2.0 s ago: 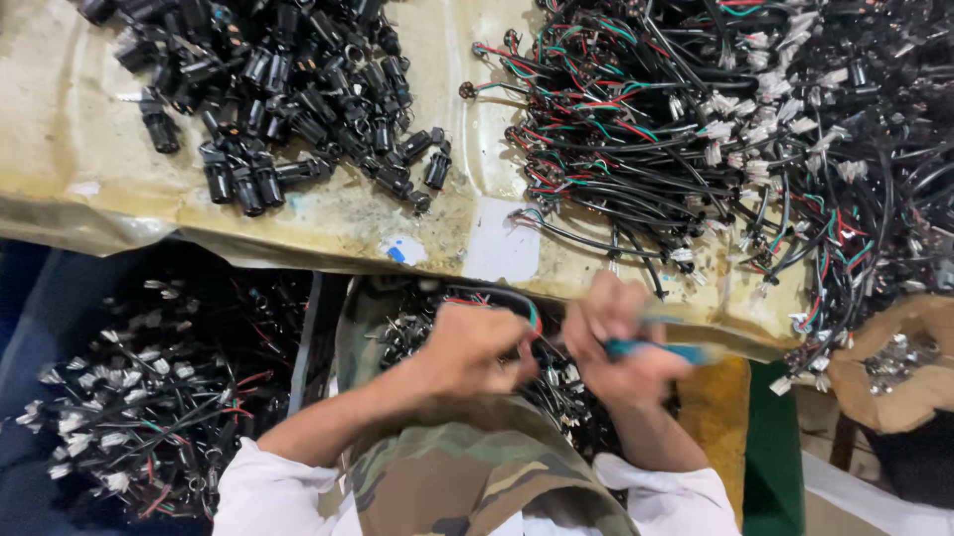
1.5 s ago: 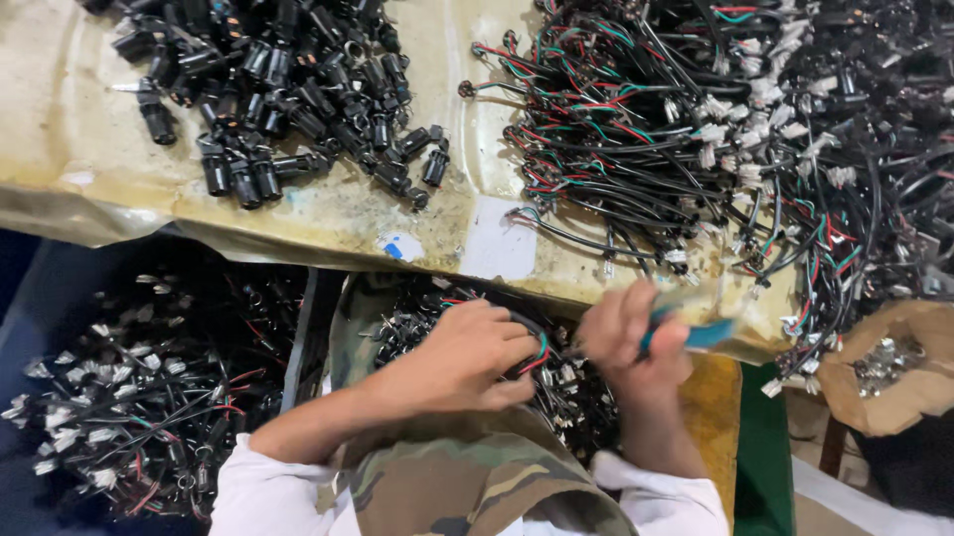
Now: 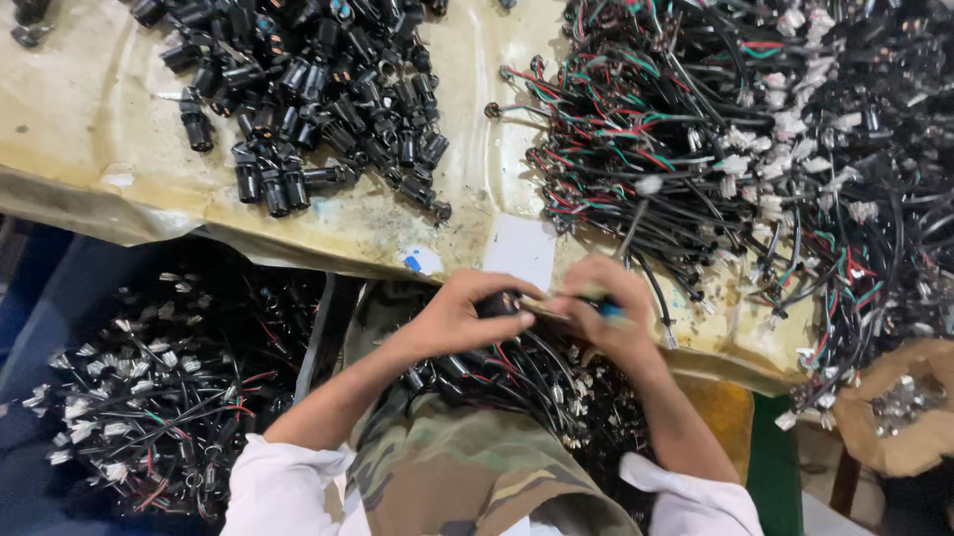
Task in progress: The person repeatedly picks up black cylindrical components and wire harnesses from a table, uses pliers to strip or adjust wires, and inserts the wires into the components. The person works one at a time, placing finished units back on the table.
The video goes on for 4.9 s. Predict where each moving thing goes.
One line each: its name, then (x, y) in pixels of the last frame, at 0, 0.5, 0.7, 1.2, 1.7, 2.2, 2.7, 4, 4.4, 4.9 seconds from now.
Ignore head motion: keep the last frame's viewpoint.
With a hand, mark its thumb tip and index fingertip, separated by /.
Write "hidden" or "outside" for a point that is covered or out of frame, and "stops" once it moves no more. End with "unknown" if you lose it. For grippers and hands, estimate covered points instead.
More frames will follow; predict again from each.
blue-handled pliers: (601, 305) (588, 334) (643, 374) (653, 194) (674, 132) (518, 276) (592, 278) (642, 235) (596, 206) (513, 256)
black cylindrical switch: (501, 304) (517, 333) (539, 405) (471, 382) hidden hidden hidden hidden hidden hidden
black wire harness: (629, 238) (573, 268) (575, 316) (561, 403) hidden hidden hidden hidden hidden hidden
black cylindrical switch: (432, 150) (432, 150) (432, 150) (432, 150) (453, 181) (474, 212) (495, 305) (448, 405) hidden hidden
black wire harness: hidden hidden hidden hidden (603, 154) (605, 223) (623, 219) (525, 422) hidden hidden
black cylindrical switch: (416, 192) (416, 192) (416, 192) (416, 192) (416, 192) (416, 192) (416, 192) (416, 192) (416, 192) (456, 215)
left hand: (520, 323)/(533, 298) (531, 354)/(530, 333) (552, 421)/(537, 399) (479, 414)/(503, 397) (469, 199)/(453, 170) (486, 233)/(476, 197) (530, 326)/(513, 296) (472, 432)/(495, 419) (445, 297)/(470, 259) (472, 231)/(459, 200)
right hand: (542, 309)/(555, 291) (568, 337)/(575, 327) (703, 399)/(626, 394) (611, 198)/(623, 201) (636, 121)/(640, 123) (516, 290)/(521, 258) (549, 290)/(562, 275) (596, 236)/(606, 229) (557, 209)/(572, 199) (518, 267)/(520, 243)

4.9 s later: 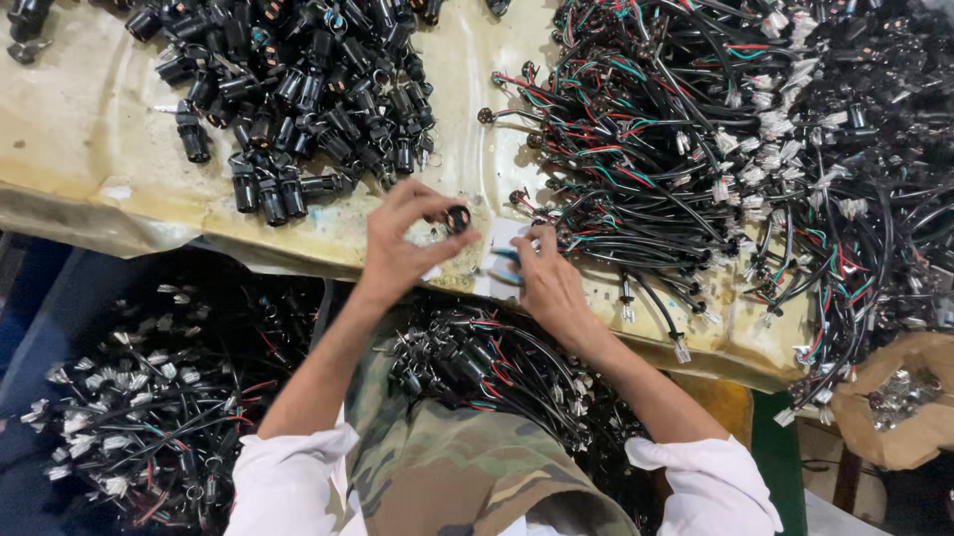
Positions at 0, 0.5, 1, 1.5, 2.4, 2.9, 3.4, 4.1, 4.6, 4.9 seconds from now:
blue-handled pliers: (513, 259) (516, 244) (521, 266) (837, 182) (574, 312) (558, 324) (581, 329) (653, 378) (666, 317) (630, 204)
black cylindrical switch: (455, 219) (484, 249) (465, 258) (478, 274) (510, 320) (511, 331) (507, 326) (534, 384) (523, 377) hidden
black wire harness: hidden hidden hidden (764, 85) (538, 248) (546, 269) (569, 258) (540, 302) (560, 321) (519, 347)
left hand: (471, 235)/(458, 204) (503, 272)/(483, 240) (489, 272)/(489, 257) (503, 289)/(504, 273) (525, 347)/(517, 324) (533, 345)/(524, 325) (529, 349)/(521, 332) (540, 395)/(529, 379) (525, 398)/(539, 383) (463, 411)/(498, 386)
right hand: (517, 270)/(519, 246) (523, 262)/(522, 232) (529, 274)/(529, 256) (882, 144)/(842, 142) (523, 310)/(534, 302) (527, 333)/(546, 316) (527, 327)/(542, 317) (708, 407)/(635, 378) (649, 294)/(645, 286) (614, 201)/(633, 195)

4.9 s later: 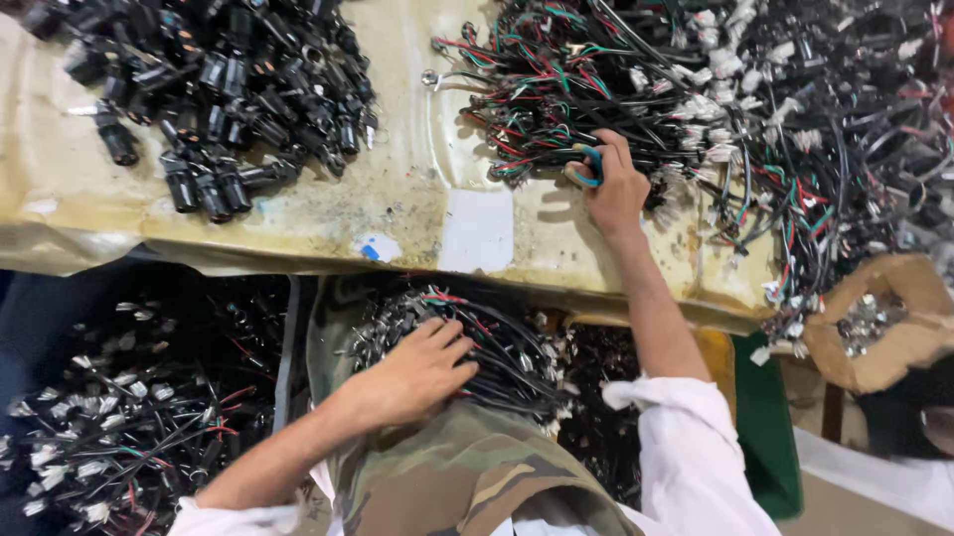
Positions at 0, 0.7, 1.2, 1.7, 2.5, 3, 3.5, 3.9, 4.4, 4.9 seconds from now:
blue-handled pliers: (589, 165) (601, 199) (612, 201) (590, 212) (675, 194) (478, 260) (547, 251) (534, 339) (608, 354) (552, 217)
pile of black cylindrical switches: (231, 89) (196, 40) (247, 5) (278, 84) (225, 76) stops
black cylindrical switch: hidden hidden hidden (438, 115) (454, 99) (450, 221) (451, 255) (490, 359) (510, 397) (438, 323)
black wire harness: hidden hidden hidden hidden hidden (537, 162) (551, 172) (512, 260) (544, 292) (494, 347)
left hand: (443, 399)/(475, 370) (311, 148)/(247, 107) outside (412, 99)/(413, 50) (459, 123)/(441, 111) (434, 202)/(460, 187) (460, 269)/(480, 258) (500, 378)/(503, 356) (531, 412)/(508, 392) (455, 385)/(469, 356)
right hand: (573, 164)/(591, 155) (576, 198)/(596, 186) (592, 191)/(611, 182) (573, 221)/(601, 196) (635, 186)/(630, 183) (476, 270)/(475, 239) (508, 265)/(521, 248) (503, 346)/(504, 325) (646, 369)/(587, 381) (524, 241)/(536, 219)

